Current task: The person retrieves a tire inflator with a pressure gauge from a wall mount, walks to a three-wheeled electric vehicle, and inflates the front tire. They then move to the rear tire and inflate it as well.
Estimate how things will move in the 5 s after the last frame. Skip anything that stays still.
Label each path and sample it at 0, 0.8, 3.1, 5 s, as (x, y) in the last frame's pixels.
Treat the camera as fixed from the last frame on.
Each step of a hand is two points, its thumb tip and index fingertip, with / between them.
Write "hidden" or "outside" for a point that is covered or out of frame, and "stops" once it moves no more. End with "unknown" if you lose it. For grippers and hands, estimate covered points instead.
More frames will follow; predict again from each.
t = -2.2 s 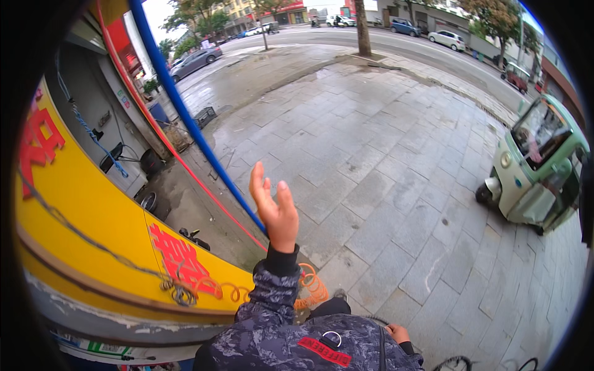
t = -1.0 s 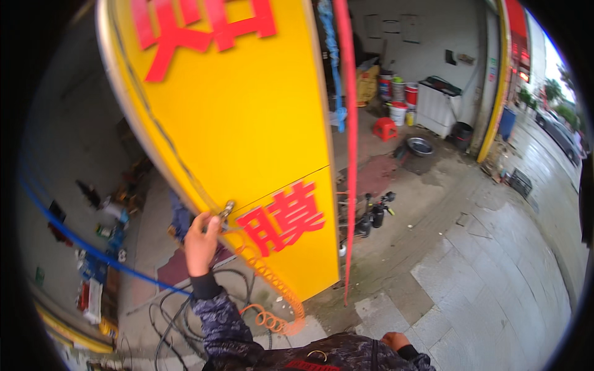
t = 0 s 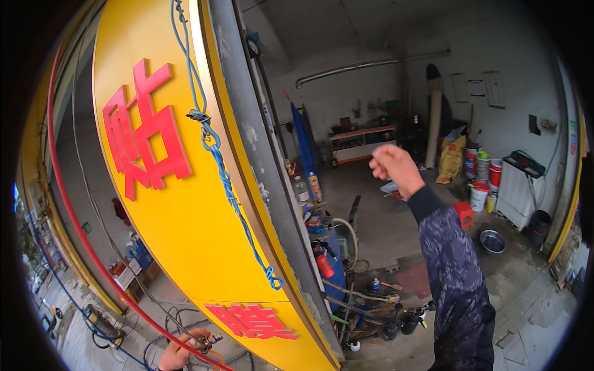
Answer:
blue tire inflator with pressure gauge: (253, 45) (252, 42) hidden (242, 340)
orange coiled air hose: (213, 354) hidden outside outside
left hand: (191, 340)/(201, 334) (222, 356)/(213, 338) outside outside
right hand: (377, 152)/(374, 157) (240, 45)/(257, 40) (257, 302)/(233, 255) (374, 312)/(333, 318)

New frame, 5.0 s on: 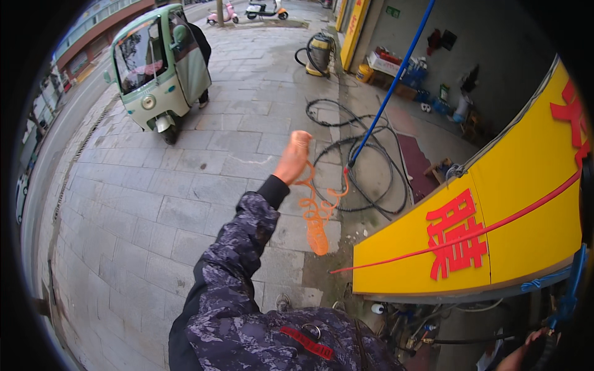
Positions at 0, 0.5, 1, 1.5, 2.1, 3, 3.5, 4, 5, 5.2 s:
blue tire inflator with pressure gauge: hidden (478, 284) (227, 176) (131, 139) (95, 131) (108, 122) (142, 126) (159, 142) (190, 128) (191, 127)
orange coiled air hose: (316, 227) (242, 205) (180, 186) (121, 154) (87, 151) (106, 131) (141, 121) (186, 137) (187, 133) (187, 132)
left hand: (304, 134)/(309, 138) (178, 129)/(182, 124) (152, 177)/(153, 172) (108, 160)/(110, 162) (85, 153)/(88, 154) (99, 136)/(102, 138) (129, 131)/(131, 131) (149, 148)/(149, 152) (163, 141)/(161, 140) (163, 141)/(162, 139)

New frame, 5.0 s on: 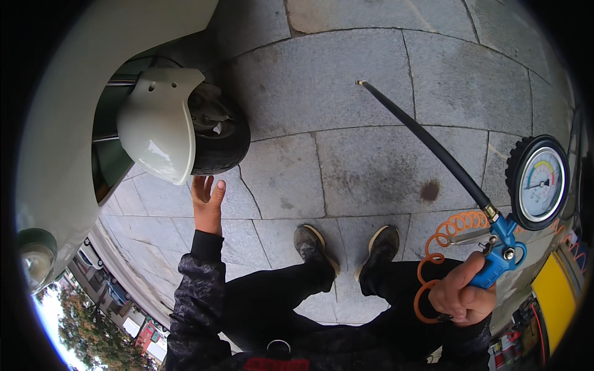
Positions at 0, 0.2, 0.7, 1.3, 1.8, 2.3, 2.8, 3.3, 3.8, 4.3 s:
blue tire inflator with pressure gauge: (506, 246) (508, 231) (512, 230) (513, 233) (511, 226) (505, 228) (504, 230) (496, 224) (503, 225) (494, 227)
orange coiled air hose: (455, 227) (446, 215) (456, 218) (463, 220) (457, 209) (452, 212) (453, 215) (447, 207) (454, 209) (448, 220)
mint green three-wheeled vehicle: (79, 97) (79, 97) (79, 97) (79, 97) (60, 95) (60, 98) (57, 100) (62, 92) (54, 82) (54, 86)
left hand: (223, 183)/(201, 167) (227, 190)/(202, 163) (220, 185)/(201, 163) (209, 170)/(201, 163) (208, 155)/(198, 150) (198, 154)/(190, 151) (221, 160)/(212, 153) (208, 155)/(200, 151) (173, 134)/(169, 135) (185, 126)/(190, 140)
right hand: (470, 299)/(460, 282) (477, 283)/(466, 263) (485, 280)/(473, 261) (487, 281)/(475, 264) (482, 277)/(471, 260) (478, 275)/(466, 260) (477, 276)/(466, 261) (467, 273)/(459, 258) (475, 274)/(463, 260) (469, 275)/(456, 260)

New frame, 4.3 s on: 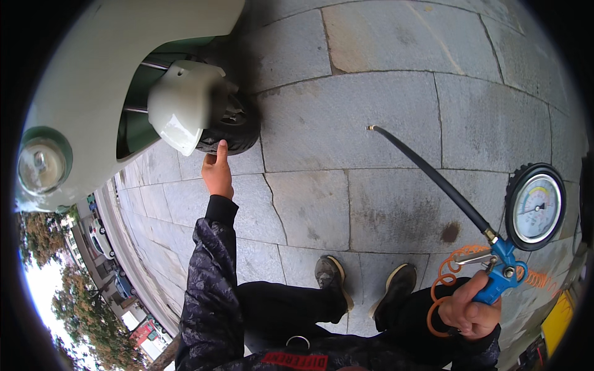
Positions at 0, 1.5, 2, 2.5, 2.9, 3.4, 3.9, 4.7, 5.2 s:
blue tire inflator with pressure gauge: (505, 263) (304, 279) (284, 241) (274, 223) (276, 217) (283, 204) (290, 200) stops
orange coiled air hose: (461, 257) outside outside outside outside (273, 279) (285, 265) (272, 264) (281, 263)
mint green three-wheeled vehicle: (97, 74) (169, 27) stops
left hand: (223, 143)/(225, 157) (269, 143)/(274, 152) (245, 129)/(250, 131) (240, 121)/(244, 123) stops
right hand: (477, 310)/(465, 296) (246, 308)/(256, 296) (248, 279)/(258, 277) (250, 256)/(253, 255) (256, 247)/(260, 245) (256, 236)/(267, 226) (268, 230)/(276, 219) (260, 230)/(260, 211) (263, 227)/(271, 214)

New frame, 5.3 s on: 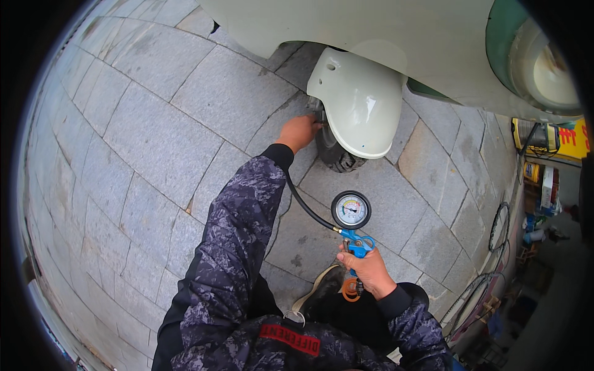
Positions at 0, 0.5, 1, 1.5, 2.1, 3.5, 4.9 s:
blue tire inflator with pressure gauge: (354, 241) (351, 242) (350, 243) (350, 243) (351, 240) (351, 238) (275, 253)
orange coiled air hose: (351, 291) (351, 290) (352, 291) (351, 290) (349, 290) (350, 296) (437, 321)
left hand: (319, 126)/(314, 124) (320, 125)/(315, 124) (320, 125)/(314, 124) (318, 125)/(315, 121) (318, 125)/(314, 122) (317, 125)/(314, 121) (225, 170)/(211, 167)
right hand: (339, 256)/(341, 247) (339, 256)/(340, 251) (339, 256)/(340, 251) (338, 257)/(339, 251) (337, 256)/(336, 247) (352, 239)/(338, 246) (309, 280)/(311, 275)

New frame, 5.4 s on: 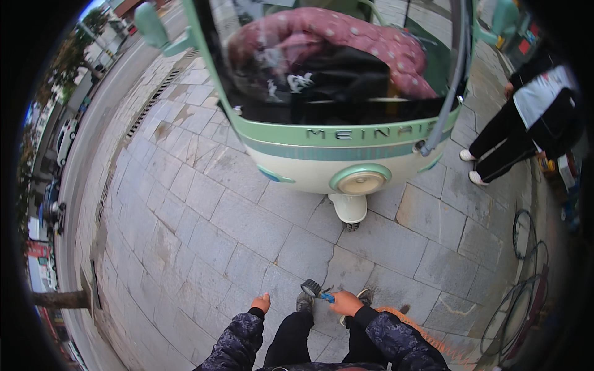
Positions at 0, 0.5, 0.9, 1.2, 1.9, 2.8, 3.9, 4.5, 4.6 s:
blue tire inflator with pressure gauge: (322, 295) (285, 278) (215, 230) (187, 186) (161, 117) (186, 63) (240, 62) (243, 68) (245, 68)
orange coiled air hose: (413, 326) (334, 346) (242, 287) (191, 230) (119, 133) (173, 56) (238, 42) (244, 44) (245, 46)
left hand: (266, 296)/(267, 301) (213, 304)/(220, 308) (170, 256)/(176, 268) (154, 262)/(156, 265) (142, 140)/(143, 145) (183, 68)/(182, 73) (269, 59)/(270, 60) (287, 67)/(290, 68) (288, 67)/(291, 68)
right hand: (332, 306)/(333, 302) (286, 294)/(293, 297) (214, 244)/(220, 247) (183, 195)/(187, 200) (155, 122)/(159, 126) (181, 64)/(183, 66) (236, 51)/(237, 52) (240, 54)/(241, 55) (240, 55)/(243, 56)

